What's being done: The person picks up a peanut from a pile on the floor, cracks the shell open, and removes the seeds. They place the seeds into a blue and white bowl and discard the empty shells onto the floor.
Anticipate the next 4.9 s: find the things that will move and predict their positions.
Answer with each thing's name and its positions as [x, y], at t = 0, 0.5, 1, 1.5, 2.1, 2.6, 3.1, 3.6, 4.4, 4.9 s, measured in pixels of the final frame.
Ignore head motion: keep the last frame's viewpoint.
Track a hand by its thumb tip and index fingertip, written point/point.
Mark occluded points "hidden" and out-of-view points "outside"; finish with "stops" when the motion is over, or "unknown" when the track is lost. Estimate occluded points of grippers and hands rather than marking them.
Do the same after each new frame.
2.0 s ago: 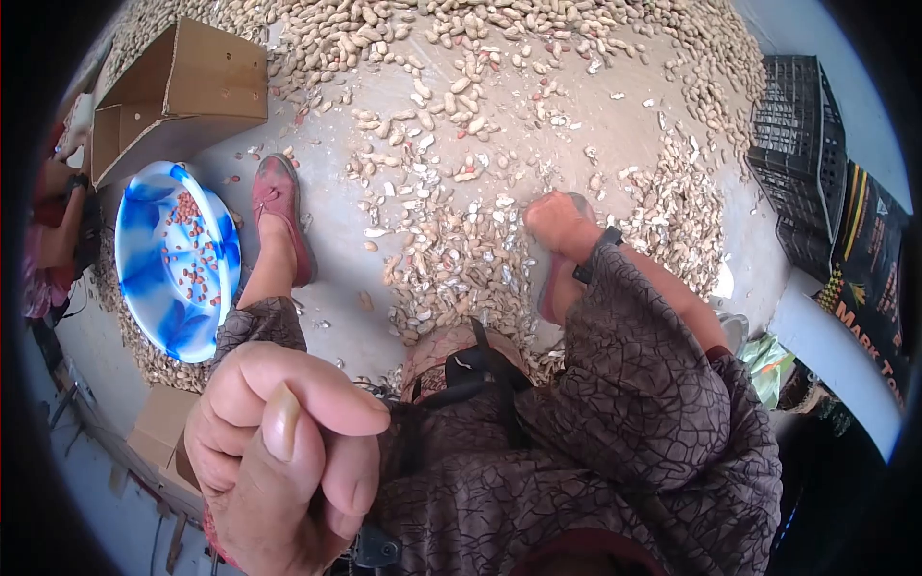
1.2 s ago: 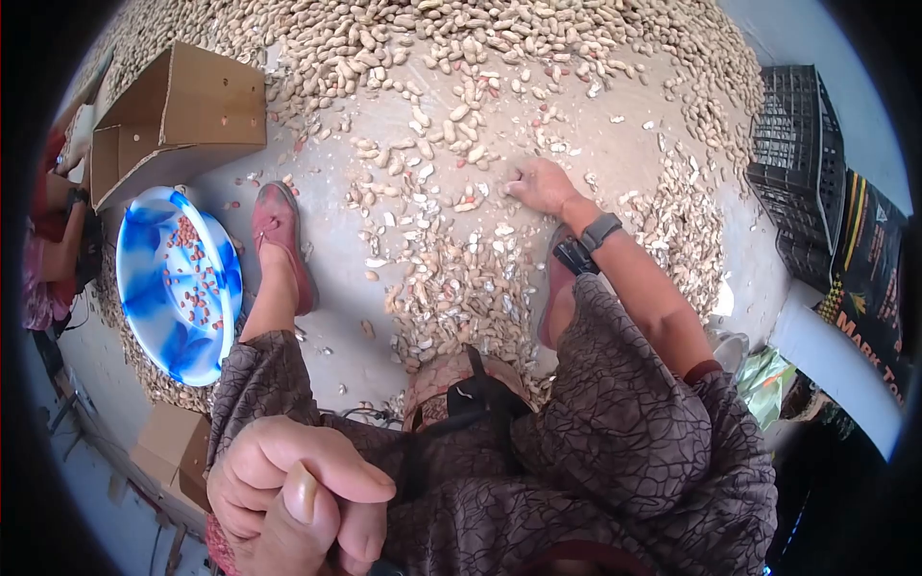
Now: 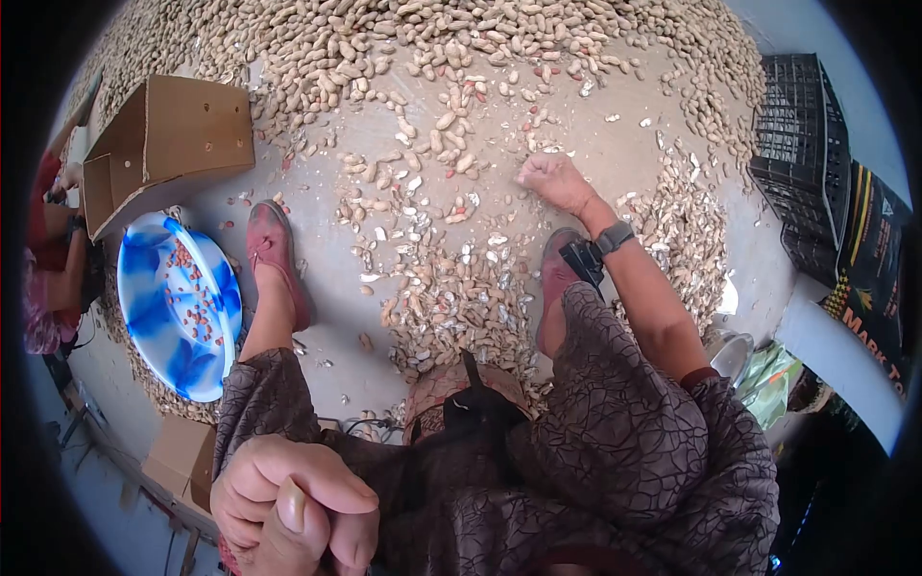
peanut in shell: hidden hidden hidden [663, 303] hidden outside outside outside outside outside
left hand: [292, 494]/[350, 489] [267, 512]/[330, 508] [262, 539]/[317, 519] outside/[423, 549] outside outside outside outside outside/[477, 567] outside
right hand: [523, 183]/[525, 183] [493, 227]/[493, 220] [501, 230]/[501, 233] [688, 332]/[658, 283] unknown

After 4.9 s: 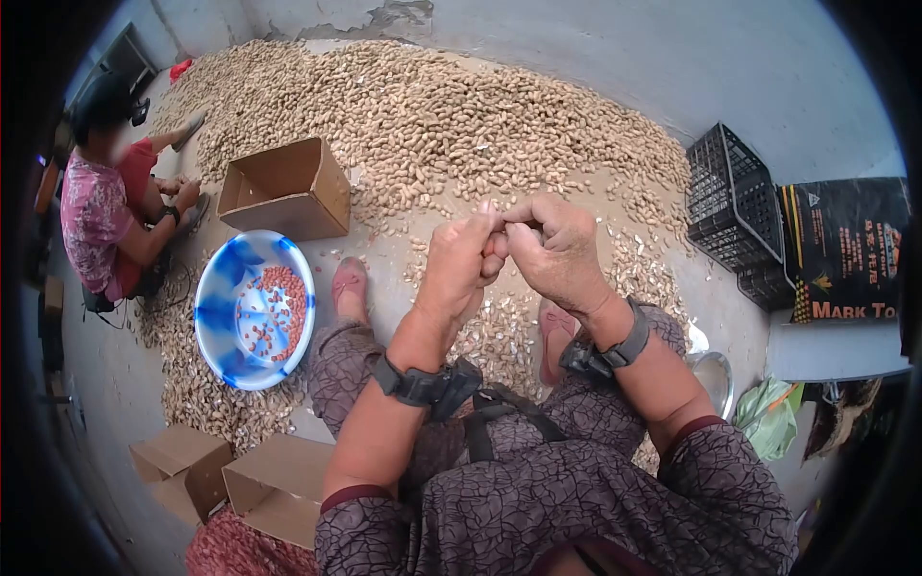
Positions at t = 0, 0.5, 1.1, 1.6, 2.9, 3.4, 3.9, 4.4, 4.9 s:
peanut in shell: [500, 222] [507, 224] [517, 221] [513, 221] [497, 229] [490, 236] [486, 240] [496, 243] hidden
left hand: [491, 208]/[505, 236] [496, 225]/[504, 247] [507, 230]/[518, 227] [502, 231]/[506, 236] [484, 223]/[499, 240] [481, 231]/[490, 239] [481, 239]/[489, 244] [492, 247]/[504, 251] [481, 239]/[492, 248]
right hand: [516, 228]/[506, 226] [527, 230]/[519, 227] [532, 215]/[526, 209] [522, 218]/[516, 224] [509, 232]/[507, 237] [506, 235]/[503, 233] [498, 236]/[498, 244] [510, 238]/[507, 245] [511, 236]/[510, 245]

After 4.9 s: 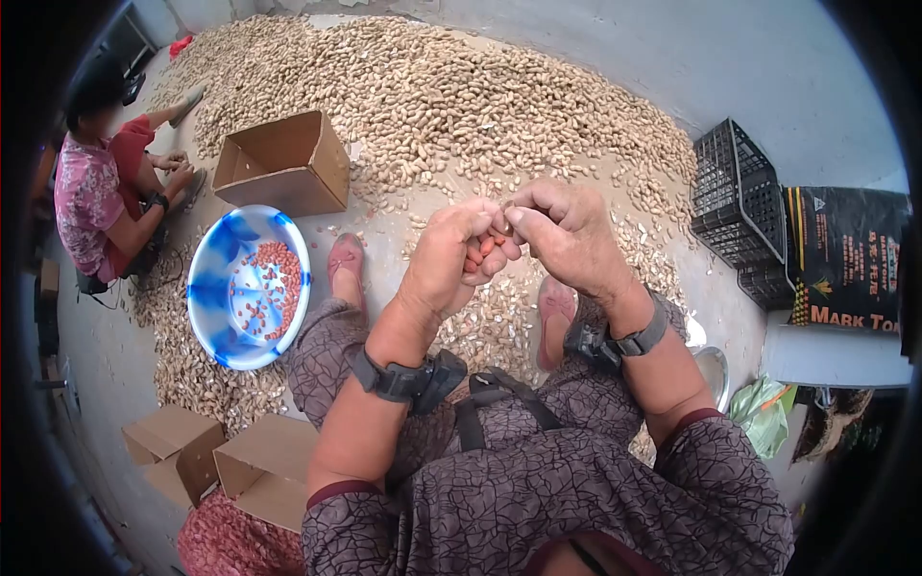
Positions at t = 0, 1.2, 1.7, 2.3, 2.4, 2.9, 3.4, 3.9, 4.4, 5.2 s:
peanut in shell: hidden [494, 206] [500, 207] [509, 223] [510, 227] [511, 224] [517, 208] [505, 218] [500, 210] hidden
left hand: [488, 218]/[500, 227] [484, 202]/[500, 201] [487, 208]/[496, 199] [499, 229]/[510, 224] [500, 234]/[511, 231] [501, 232]/[512, 238] [349, 163]/[374, 167] [249, 195]/[255, 185] [490, 211]/[503, 197] [521, 212]/[547, 207]
right hand: [521, 216]/[519, 226] [503, 210]/[504, 206] [516, 210]/[517, 206] [521, 224]/[510, 220] [522, 228]/[512, 224] [524, 224]/[517, 228] [532, 200]/[522, 201] [520, 211]/[509, 206] [511, 203]/[507, 199] [516, 225]/[495, 197]

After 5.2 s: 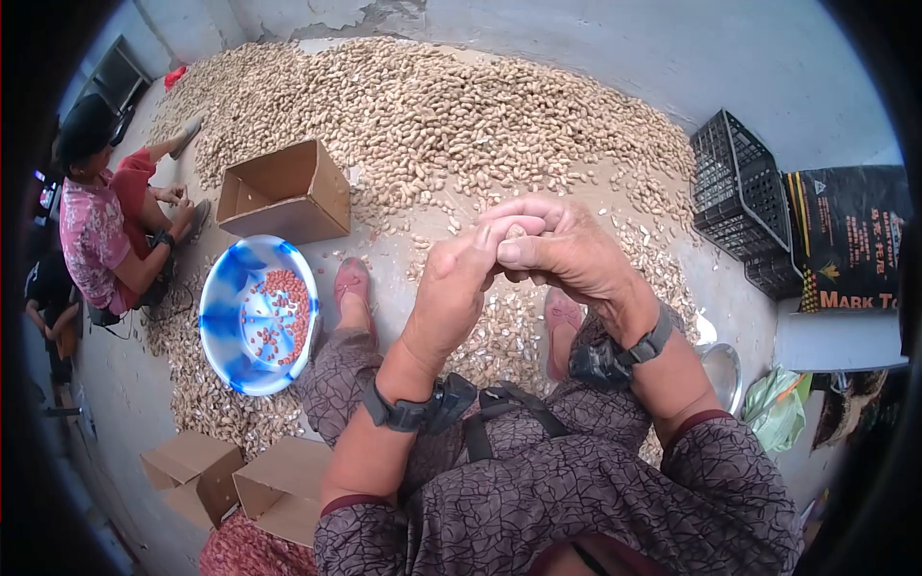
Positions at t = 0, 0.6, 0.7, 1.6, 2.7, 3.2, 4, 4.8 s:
left hand: [507, 236]/[533, 227] [522, 247]/[530, 257] [511, 237]/[528, 241] [580, 196]/[590, 173] [548, 250]/[548, 260] [538, 232]/[537, 248] [514, 232]/[513, 249] [538, 222]/[535, 210]
right hand: [502, 250]/[483, 223] [492, 231]/[476, 228] [488, 230]/[474, 228] [595, 191]/[586, 198] [560, 268]/[561, 269] [560, 301]/[556, 302] [571, 304]/[570, 301] [557, 215]/[551, 210]

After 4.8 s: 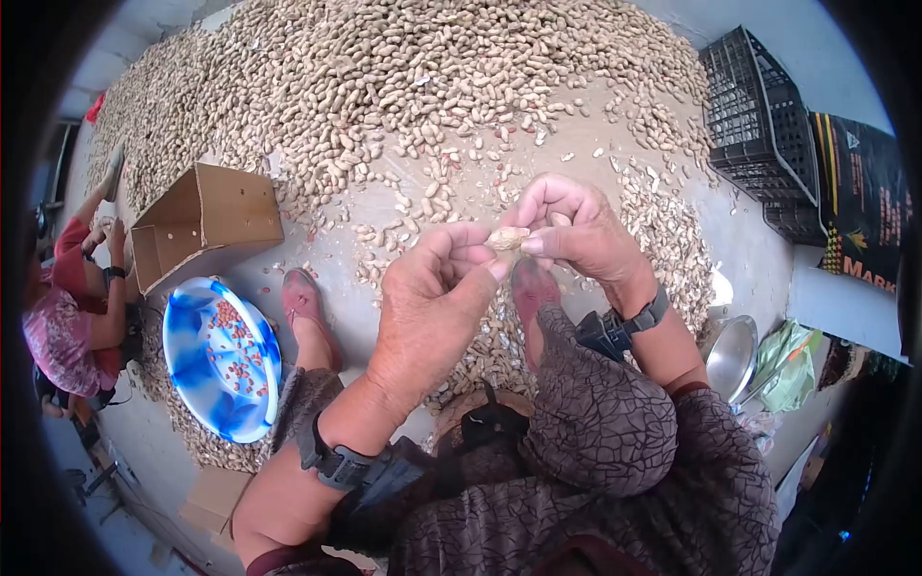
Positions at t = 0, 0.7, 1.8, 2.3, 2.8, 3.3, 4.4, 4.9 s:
peanut in shell: [507, 239] [581, 336] [310, 482] [344, 520] [278, 497] [265, 487] [289, 394] [345, 423]
left hand: [497, 270]/[491, 237] [544, 334]/[566, 315] [269, 469]/[291, 438] [341, 520]/[328, 486] [259, 516]/[279, 472] [244, 493]/[251, 466] [280, 412]/[293, 338] [340, 443]/[360, 370]
right hand: [530, 244]/[519, 231] [582, 362]/[576, 323] [364, 539]/[370, 494] [361, 554]/[335, 511] [308, 520]/[336, 505] [285, 501]/[310, 493] [305, 428]/[312, 407] [364, 436]/[351, 415]

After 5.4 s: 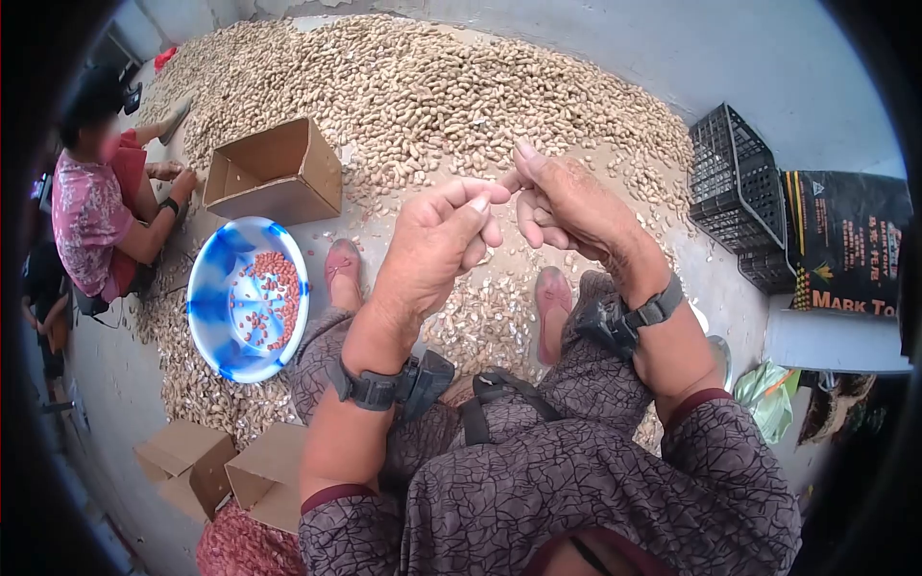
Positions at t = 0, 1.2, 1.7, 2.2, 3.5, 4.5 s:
left hand: [480, 193]/[500, 198] [482, 185]/[495, 184] [504, 191]/[503, 161] [495, 195]/[497, 191] [508, 200]/[534, 198] [487, 188]/[515, 170]
right hand: [525, 146]/[504, 206] [517, 191]/[499, 182] [522, 170]/[509, 186] [520, 188]/[508, 184] [506, 209]/[483, 198] [508, 188]/[495, 196]

